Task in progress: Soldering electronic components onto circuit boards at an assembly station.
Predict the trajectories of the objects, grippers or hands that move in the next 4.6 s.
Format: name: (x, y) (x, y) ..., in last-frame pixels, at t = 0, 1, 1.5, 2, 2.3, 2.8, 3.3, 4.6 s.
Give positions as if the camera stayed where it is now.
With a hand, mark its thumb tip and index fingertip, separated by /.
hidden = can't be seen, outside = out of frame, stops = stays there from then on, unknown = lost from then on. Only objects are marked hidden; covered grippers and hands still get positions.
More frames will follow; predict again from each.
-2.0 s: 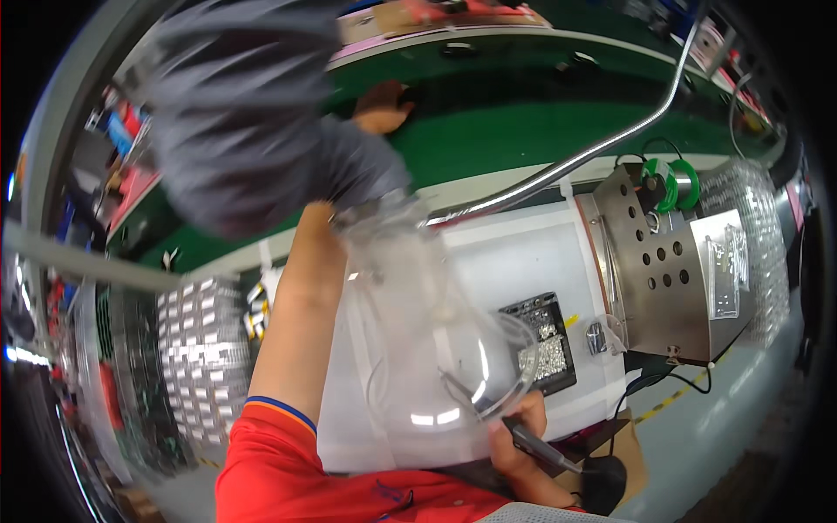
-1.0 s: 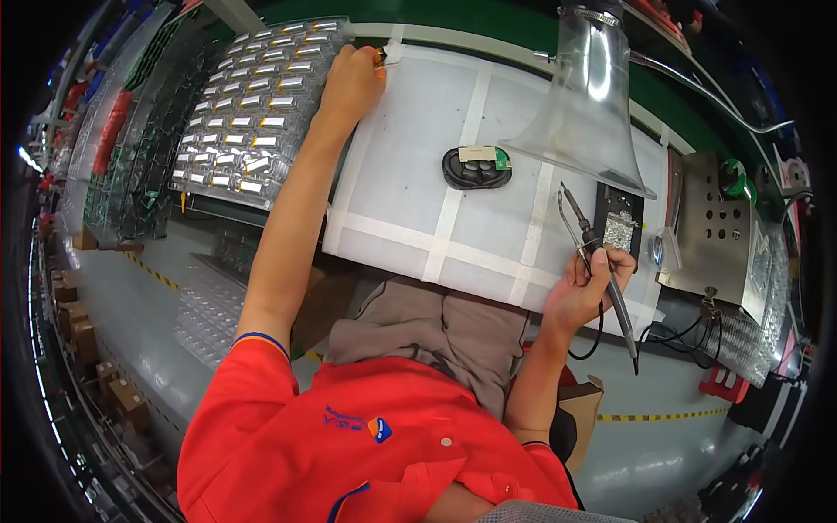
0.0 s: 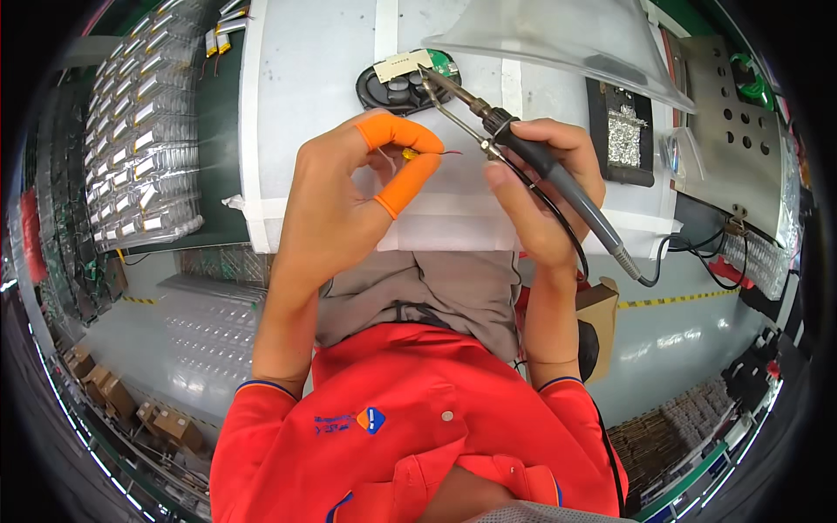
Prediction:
soldering iron with solder feed tube: (530, 150) (516, 159) (517, 158) (518, 157) (518, 155) (521, 158) (574, 167) (566, 168)
black oval housing with circuit board: (407, 82) (407, 82) (407, 82) (407, 82) (407, 82) (407, 82) (407, 82) (436, 109)
small silver battery with wires: (400, 156) (418, 178) (409, 191) (419, 179) (417, 183) (420, 178) (375, 67) (412, 93)
left hand: (431, 164)/(428, 146) (448, 180)/(435, 168) (452, 187)/(446, 167) (448, 187)/(436, 180) (459, 184)/(454, 180) (448, 180)/(440, 175) (396, 71)/(396, 56) (420, 98)/(429, 73)
right hand: (489, 168)/(516, 127) (484, 184)/(505, 136) (474, 179)/(502, 133) (475, 180)/(503, 135) (480, 181)/(509, 129) (481, 179)/(511, 132) (570, 161)/(589, 149) (559, 152)/(577, 154)

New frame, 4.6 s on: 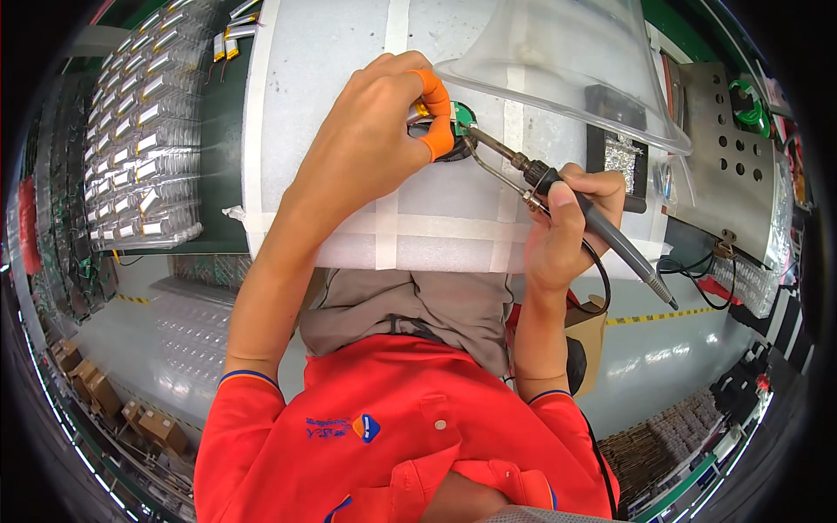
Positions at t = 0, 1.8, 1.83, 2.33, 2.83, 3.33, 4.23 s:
soldering iron with solder feed tube: (562, 196) (647, 260) (649, 261) (636, 256) (565, 200) (561, 192) (560, 194)
small silver battery with wires: (417, 115) (396, 120) (396, 122) (405, 118) (414, 116) stops
right hand: (557, 181)/(574, 183) (664, 291)/(660, 251) (664, 295)/(661, 254) (650, 284)/(645, 252) (549, 184)/(568, 182) (547, 175)/(565, 176) (544, 178)/(561, 179)

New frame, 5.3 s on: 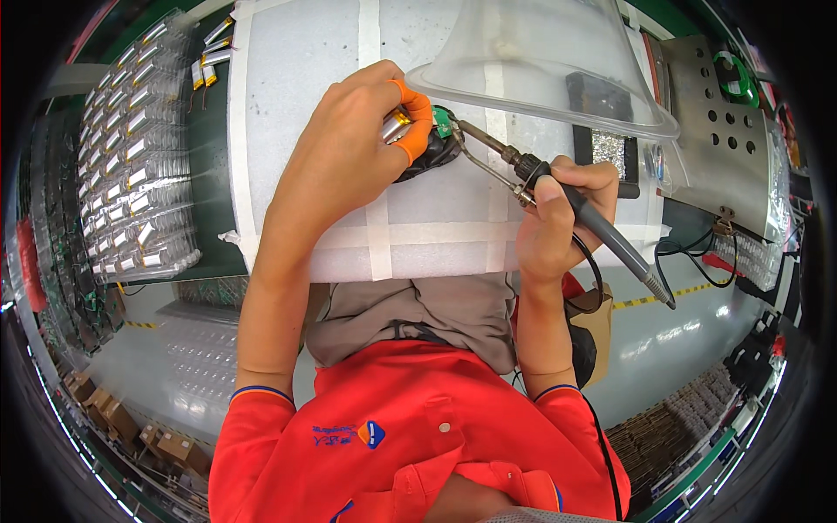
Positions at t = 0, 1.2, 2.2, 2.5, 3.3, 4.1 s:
soldering iron with solder feed tube: (556, 190) (575, 197) (586, 196) (589, 184) (572, 174) (548, 201)
black oval housing with circuit board: (428, 141) outside hidden hidden hidden hidden
black oval housing with circuit board: hidden hidden outside (391, 134) (406, 134) (406, 134)
left hand: (409, 123)/(419, 104) outside outside (383, 155)/(371, 105) (227, 50)/(229, 41) (340, 154)/(320, 128)
right hand: (546, 176)/(565, 176) (559, 174)/(574, 172) (576, 178)/(587, 175) (583, 168)/(592, 164) (561, 160)/(575, 155) (528, 196)/(537, 176)

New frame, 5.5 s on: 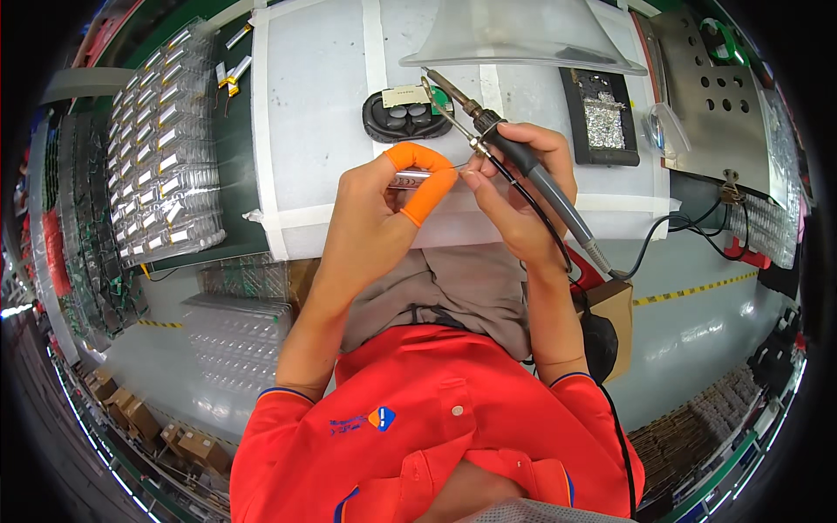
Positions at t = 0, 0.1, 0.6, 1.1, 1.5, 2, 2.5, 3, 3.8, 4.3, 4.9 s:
soldering iron with solder feed tube: (517, 153) (517, 153) (551, 151) (540, 152) (534, 152) (548, 152) stops
small silver battery with wires: (409, 178) (411, 178) (381, 97) (387, 101) (388, 101) (377, 104) (386, 103) (392, 100) (385, 92) stops
left hand: (443, 181)/(440, 173) (444, 177)/(440, 168) (400, 98)/(403, 91) (401, 106)/(406, 89) (403, 107)/(408, 91) (409, 104)/(403, 94) (395, 105)/(398, 96) (413, 97)/(399, 87) (399, 95)/(405, 83) (387, 95)/(407, 78) (404, 96)/(407, 88)
right hand: (467, 174)/(498, 128) (467, 174)/(496, 128) (534, 136)/(539, 131) (528, 133)/(543, 138) (522, 135)/(537, 139) (538, 136)/(553, 137) stops

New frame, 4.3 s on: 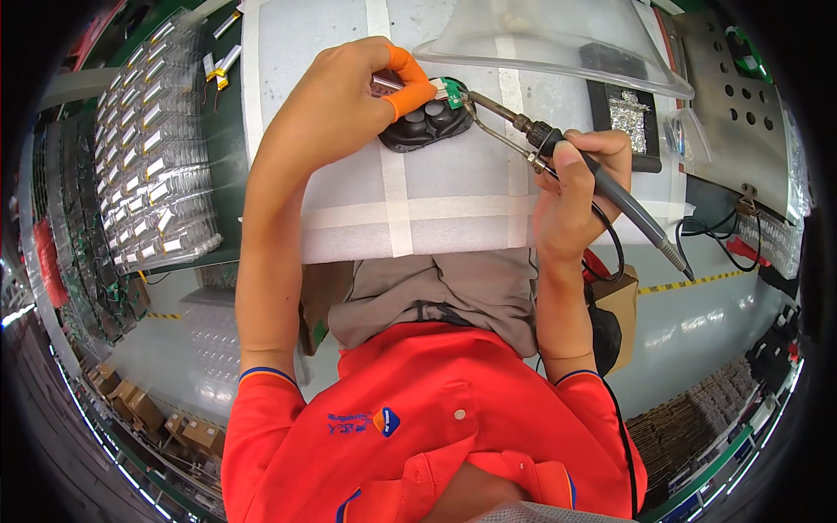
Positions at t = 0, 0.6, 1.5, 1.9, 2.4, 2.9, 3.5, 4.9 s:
soldering iron with solder feed tube: (573, 157) (572, 156) (569, 155) (564, 154) (580, 166) (609, 163) (610, 203) (620, 164)
black oval housing with circuit board: (425, 116) (425, 116) (425, 116) (425, 116) (424, 116) outside outside hidden
small silver battery with wires: (386, 84) (388, 77) (397, 69) (396, 69) (393, 74) outside outside hidden
left hand: (394, 86)/(416, 67) (413, 88)/(416, 78) (422, 91)/(410, 74) (421, 90)/(410, 72) (428, 93)/(409, 83) outside outside (217, 73)/(206, 48)
right hand: (563, 138)/(576, 139) (563, 139)/(578, 138) (557, 138)/(572, 141) (552, 140)/(566, 143) (573, 146)/(586, 151) (601, 145)/(610, 145) (584, 169)/(591, 171) (619, 147)/(627, 148)

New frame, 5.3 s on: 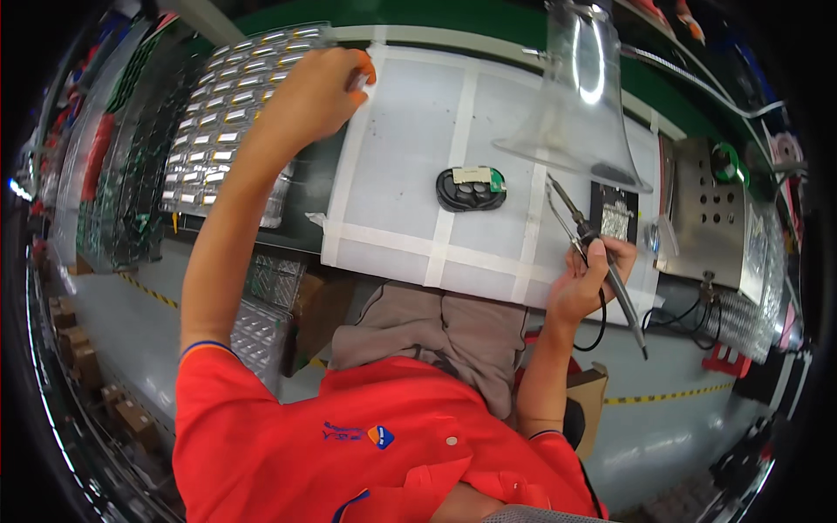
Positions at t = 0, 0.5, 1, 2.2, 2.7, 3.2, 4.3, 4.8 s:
soldering iron with solder feed tube: (599, 254) (540, 236) (543, 234) (566, 234) (564, 231) (562, 232) (600, 262) (596, 265)
black oval housing with circuit board: (471, 188) (471, 188) (471, 188) (480, 193) (476, 196) (476, 198) (443, 43) outside
small silver battery with wires: (360, 82) (451, 227) (468, 235) (452, 183) (459, 174) (463, 170) (420, 47) (413, 8)
left hand: (357, 97)/(363, 77) (466, 239)/(471, 223) (486, 243)/(485, 234) (473, 180)/(476, 170) (479, 174)/(475, 163) (488, 171)/(472, 158) (424, 22)/(412, 24) outside
right hand: (598, 241)/(604, 240) (502, 246)/(530, 214) (504, 245)/(537, 211) (557, 220)/(568, 224) (554, 218)/(563, 224) (552, 221)/(565, 224) (595, 245)/(601, 249) (589, 245)/(594, 250)

